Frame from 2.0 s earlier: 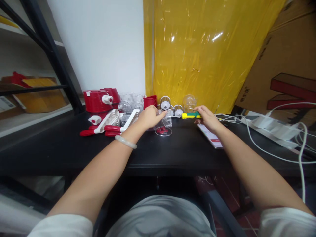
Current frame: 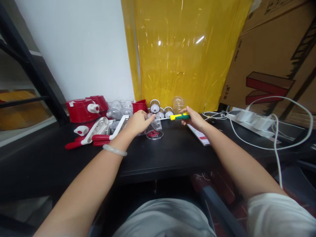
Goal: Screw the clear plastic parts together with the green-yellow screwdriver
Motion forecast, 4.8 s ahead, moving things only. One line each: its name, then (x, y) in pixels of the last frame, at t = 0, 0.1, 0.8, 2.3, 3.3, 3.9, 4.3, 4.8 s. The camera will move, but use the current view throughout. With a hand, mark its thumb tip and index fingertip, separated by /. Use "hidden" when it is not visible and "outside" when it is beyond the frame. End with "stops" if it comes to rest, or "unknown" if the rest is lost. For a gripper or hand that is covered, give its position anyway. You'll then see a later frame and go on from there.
right hand: (183, 106)/(181, 113) (183, 106)/(181, 114) (181, 114)/(182, 111) (181, 114)/(182, 111) (184, 106)/(182, 112) (184, 106)/(182, 111) (182, 113)/(182, 111) (183, 110)/(181, 113)

